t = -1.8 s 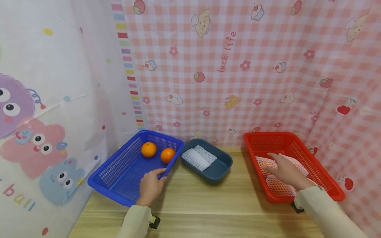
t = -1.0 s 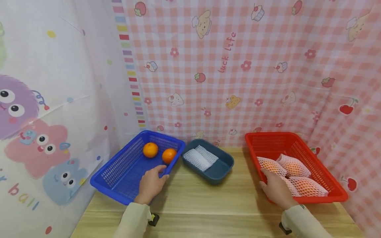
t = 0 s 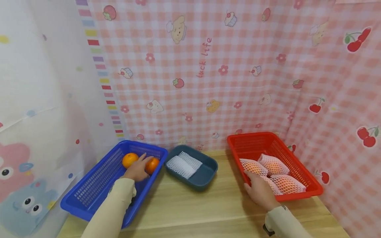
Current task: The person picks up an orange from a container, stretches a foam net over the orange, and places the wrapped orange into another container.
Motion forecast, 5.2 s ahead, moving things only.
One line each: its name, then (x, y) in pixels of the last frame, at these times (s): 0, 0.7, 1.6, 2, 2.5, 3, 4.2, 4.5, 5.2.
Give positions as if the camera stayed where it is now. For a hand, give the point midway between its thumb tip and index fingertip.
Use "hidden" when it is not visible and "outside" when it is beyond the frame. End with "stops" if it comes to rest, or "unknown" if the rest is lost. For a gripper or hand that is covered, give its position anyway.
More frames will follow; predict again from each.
orange: (152, 165) (148, 172) (156, 166) (172, 181) (174, 187) (173, 188) (170, 191) stops
left hand: (150, 164) (149, 168) (160, 162) (174, 177) (176, 184) (176, 183) (150, 183) stops
right hand: (240, 175) (241, 175) (241, 175) (240, 175) (241, 175) (240, 175) (232, 169) (203, 162) (187, 169)

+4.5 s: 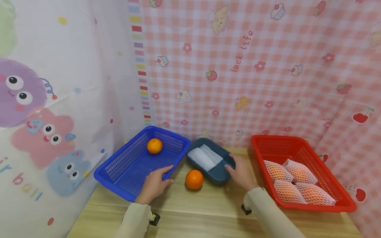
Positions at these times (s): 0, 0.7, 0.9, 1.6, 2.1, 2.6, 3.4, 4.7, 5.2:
orange: (194, 179) (194, 179) (194, 179) (194, 179) (194, 179) (194, 179) hidden (196, 177) (194, 171)
white foam net: (201, 159) (201, 159) (201, 159) (211, 156) (199, 172) (202, 177) (208, 181) (213, 186) (213, 185)
left hand: (173, 170) (173, 171) (173, 170) (174, 166) (189, 160) (197, 170) (203, 177) (196, 173) (193, 166)
right hand: (225, 158) (207, 162) (208, 161) (217, 164) (207, 178) (209, 167) (209, 173) (211, 181) (212, 180)

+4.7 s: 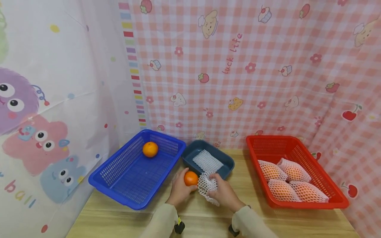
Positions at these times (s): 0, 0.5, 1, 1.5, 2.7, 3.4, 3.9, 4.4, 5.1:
orange: (191, 179) (189, 172) (193, 168) (202, 174) (200, 184) (199, 178) (196, 177) (195, 179) (202, 185)
white foam net: (208, 187) (208, 186) (208, 187) (207, 190) (207, 184) (203, 174) (199, 177) (198, 179) (204, 185)
left hand: (192, 174) (188, 168) (191, 163) (198, 168) (198, 174) (195, 171) (192, 171) (191, 174) (197, 180)
right hand: (206, 182) (207, 182) (207, 182) (205, 180) (207, 176) (207, 173) (199, 181) (202, 178) (200, 182)

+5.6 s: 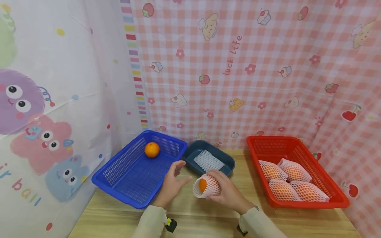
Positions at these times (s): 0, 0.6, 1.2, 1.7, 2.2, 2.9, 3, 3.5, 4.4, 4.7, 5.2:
orange: (207, 186) (212, 189) (235, 169) (276, 157) (286, 169) (291, 171) stops
orange: (152, 149) (152, 149) (152, 149) (152, 149) (152, 149) (152, 149) (152, 149) (152, 149) (153, 149) (153, 150) (159, 154)
white foam net: (208, 186) (213, 190) (236, 170) (276, 157) (286, 169) (292, 171) stops
left hand: (188, 167) (172, 168) (169, 171) (169, 171) (169, 171) (169, 170) (169, 170) (169, 170) (153, 148) (155, 149) (158, 152)
right hand: (205, 183) (210, 186) (233, 166) (271, 155) (280, 166) (269, 162) (263, 166) (257, 175) stops

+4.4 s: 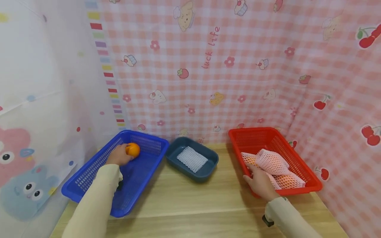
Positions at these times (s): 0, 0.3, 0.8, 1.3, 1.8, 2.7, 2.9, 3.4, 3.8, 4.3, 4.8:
orange: (133, 150) (133, 151) (140, 155) (147, 158) (148, 147) (177, 179) (176, 180) stops
left hand: (133, 149) (135, 149) (139, 153) (148, 155) (150, 145) (178, 175) (177, 176) (177, 177) (175, 172) (154, 168) (153, 170)
right hand: (241, 168) (241, 168) (242, 168) (241, 168) (241, 168) (241, 168) (241, 168) (241, 168) (241, 168) (241, 168) (214, 161)

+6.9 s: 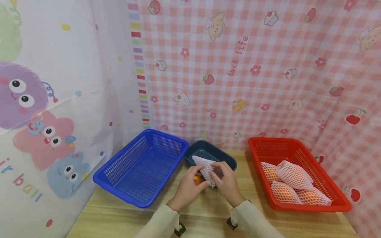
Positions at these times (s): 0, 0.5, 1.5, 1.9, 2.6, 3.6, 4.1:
white foam net: (206, 169) (208, 168) (208, 172) (208, 175) (209, 174) (207, 179) (211, 183)
left hand: (205, 170) (204, 168) (205, 172) (206, 175) (208, 174) (200, 172) (193, 171)
right hand: (208, 166) (207, 167) (211, 168) (212, 171) (207, 172) (206, 175) (211, 179)

